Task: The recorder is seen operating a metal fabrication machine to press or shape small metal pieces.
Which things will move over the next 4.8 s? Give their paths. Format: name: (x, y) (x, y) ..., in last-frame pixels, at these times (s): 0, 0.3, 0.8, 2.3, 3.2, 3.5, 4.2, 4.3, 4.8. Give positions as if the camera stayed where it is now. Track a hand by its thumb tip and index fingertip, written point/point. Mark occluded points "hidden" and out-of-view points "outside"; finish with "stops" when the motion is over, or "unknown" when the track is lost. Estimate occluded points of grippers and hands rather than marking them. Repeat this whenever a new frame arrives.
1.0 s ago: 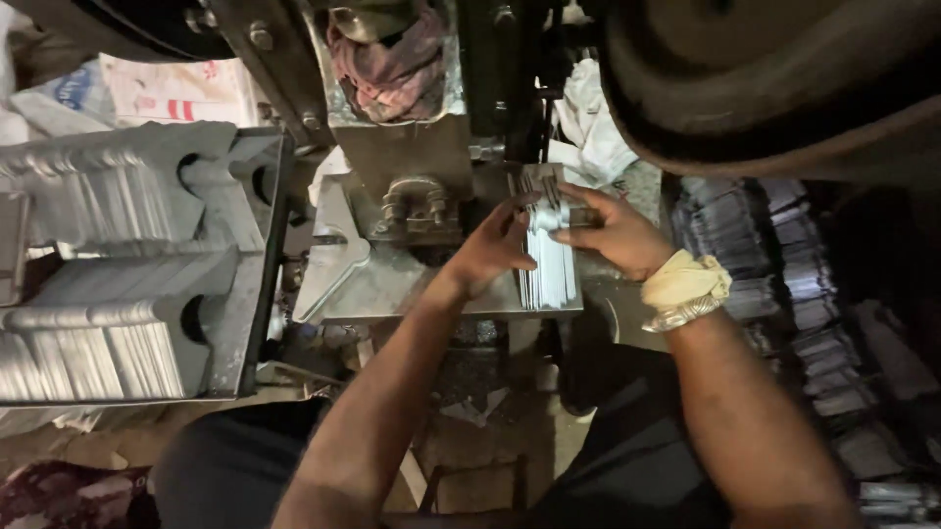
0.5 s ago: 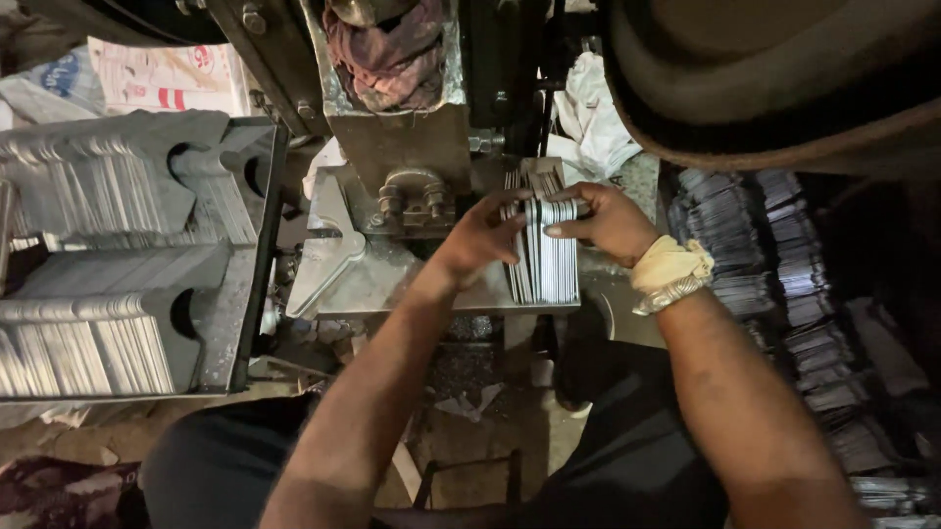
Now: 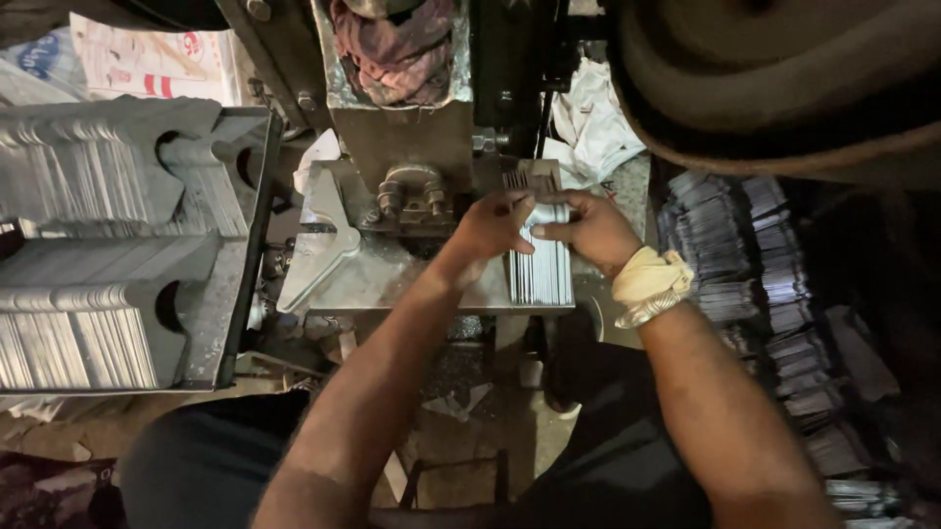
left hand: (528, 205)/(529, 195) (531, 217)/(527, 190) (531, 203)/(530, 199) (536, 213)/(528, 197) (541, 220)/(543, 204) (532, 214)/(536, 202) (524, 216)/(529, 206) (522, 214)/(528, 202) (519, 221)/(518, 203)
right hand: (538, 236)/(533, 198) (528, 238)/(533, 197) (532, 233)/(536, 195) (534, 237)/(534, 196) (541, 239)/(550, 208) stops

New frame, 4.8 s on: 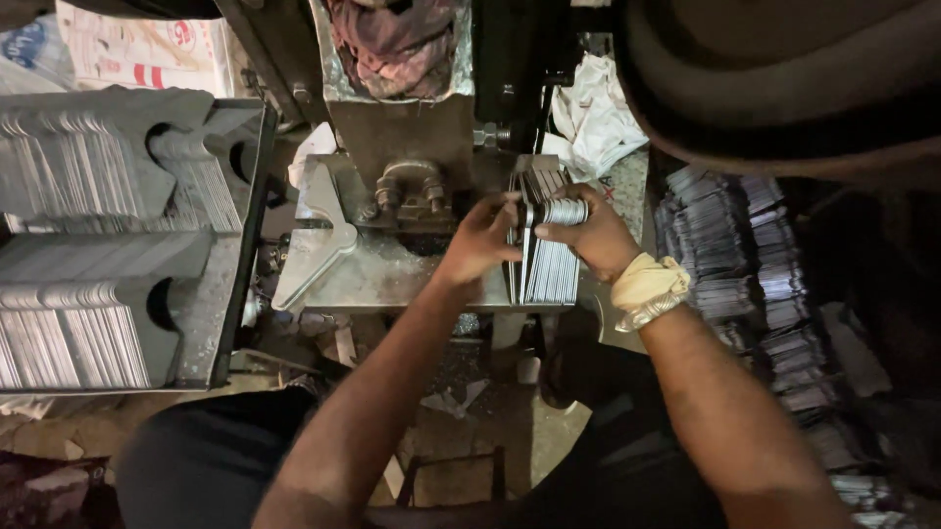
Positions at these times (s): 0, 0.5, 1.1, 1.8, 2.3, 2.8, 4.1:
left hand: (518, 218)/(517, 199) (521, 219)/(522, 199) (542, 218)/(539, 203) (545, 223)/(540, 199) (548, 225)/(550, 205) (540, 215)/(540, 196) (541, 214)/(536, 199)
right hand: (537, 234)/(550, 201) (546, 234)/(554, 199) (545, 230)/(547, 198) (553, 222)/(554, 184) (562, 212)/(550, 199) (561, 207)/(550, 188) (547, 241)/(553, 190)

